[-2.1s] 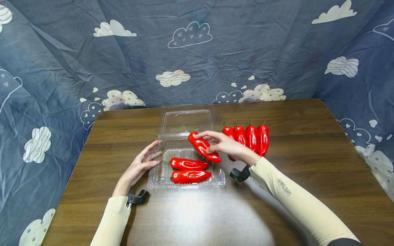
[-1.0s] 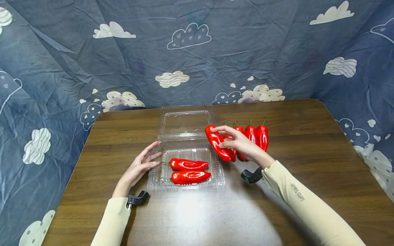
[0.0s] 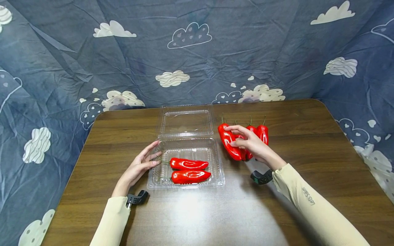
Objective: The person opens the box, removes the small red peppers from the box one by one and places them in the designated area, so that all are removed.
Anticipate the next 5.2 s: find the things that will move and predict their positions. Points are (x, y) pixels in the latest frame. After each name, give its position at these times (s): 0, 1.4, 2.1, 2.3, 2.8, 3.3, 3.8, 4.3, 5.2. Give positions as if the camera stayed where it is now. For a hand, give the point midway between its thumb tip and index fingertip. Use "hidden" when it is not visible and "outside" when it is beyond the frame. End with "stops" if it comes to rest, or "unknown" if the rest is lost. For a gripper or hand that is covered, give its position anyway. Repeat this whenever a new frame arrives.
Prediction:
red pepper: (229, 143) (253, 142) (261, 141) (262, 141) (268, 140) (274, 141) (278, 141) (279, 143) (273, 142)
right hand: (233, 136) (256, 135) (264, 133) (266, 133) (271, 132) (277, 133) (281, 133) (283, 135) (279, 134)

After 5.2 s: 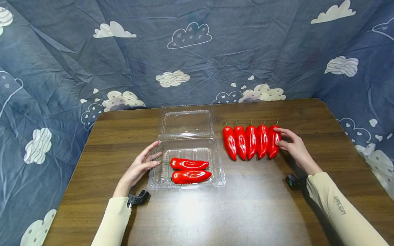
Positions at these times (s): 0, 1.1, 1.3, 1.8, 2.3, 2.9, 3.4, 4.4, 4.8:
right hand: (280, 134) (281, 130) (276, 130) (262, 133) (250, 136) (237, 137) (226, 137) (204, 147) (199, 151)

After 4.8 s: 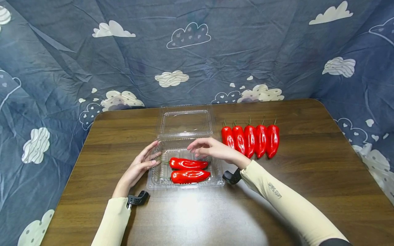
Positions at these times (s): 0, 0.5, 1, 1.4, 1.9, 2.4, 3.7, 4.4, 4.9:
red pepper: (188, 164) (188, 164) (188, 164) (188, 164) (188, 167) (189, 164) (199, 152) (207, 146) (216, 143)
right hand: (198, 150) (191, 153) (188, 157) (188, 161) (190, 164) (191, 161) (201, 146) (210, 139) (219, 136)

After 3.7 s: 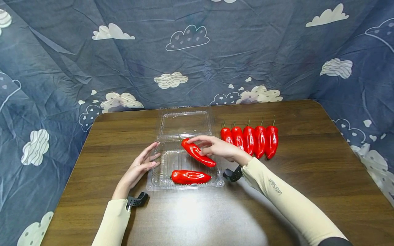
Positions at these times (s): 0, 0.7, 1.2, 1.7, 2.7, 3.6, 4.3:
red pepper: (198, 153) (206, 147) (215, 144) (222, 145) (242, 142) (252, 140) (265, 138)
right hand: (200, 147) (209, 140) (218, 137) (225, 136) (246, 132) (256, 129) (269, 127)

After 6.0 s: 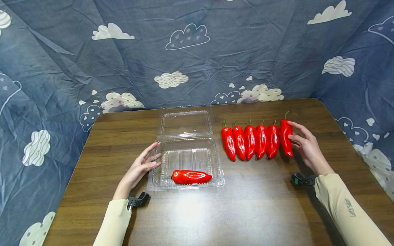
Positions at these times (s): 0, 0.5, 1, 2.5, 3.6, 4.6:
right hand: (292, 128) (291, 129) (291, 132) (284, 126) (252, 127) (221, 140)

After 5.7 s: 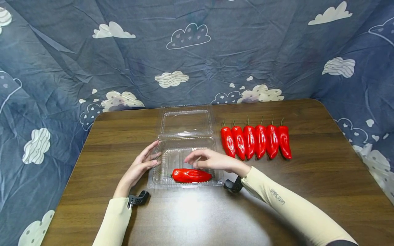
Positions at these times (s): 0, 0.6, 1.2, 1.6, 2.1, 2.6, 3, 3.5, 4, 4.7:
red pepper: (191, 176) (191, 176) (191, 176) (191, 173) (193, 164) (200, 156) (207, 153) (216, 149) (225, 147) (240, 144)
right hand: (196, 163) (192, 172) (191, 177) (192, 173) (194, 161) (202, 152) (209, 148) (219, 144) (228, 141) (243, 136)

